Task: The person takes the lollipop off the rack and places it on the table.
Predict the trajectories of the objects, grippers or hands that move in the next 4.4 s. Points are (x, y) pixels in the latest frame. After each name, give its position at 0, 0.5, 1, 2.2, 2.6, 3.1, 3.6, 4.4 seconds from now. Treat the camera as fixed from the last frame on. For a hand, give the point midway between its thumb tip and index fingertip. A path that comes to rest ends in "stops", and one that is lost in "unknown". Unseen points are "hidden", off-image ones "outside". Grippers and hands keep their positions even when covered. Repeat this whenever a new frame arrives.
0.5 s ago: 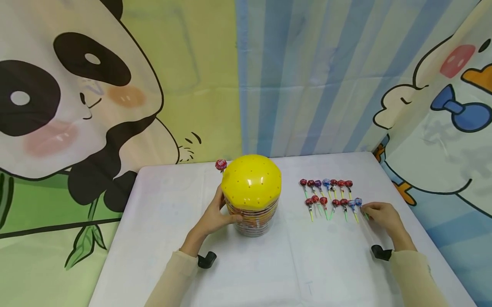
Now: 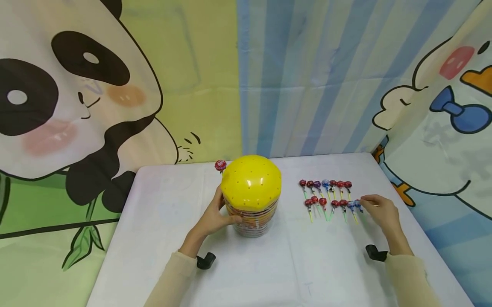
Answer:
red wrapped lollipop: (221, 165) (221, 165) (221, 165) (219, 161) (234, 161) (279, 169) (325, 183) (340, 207)

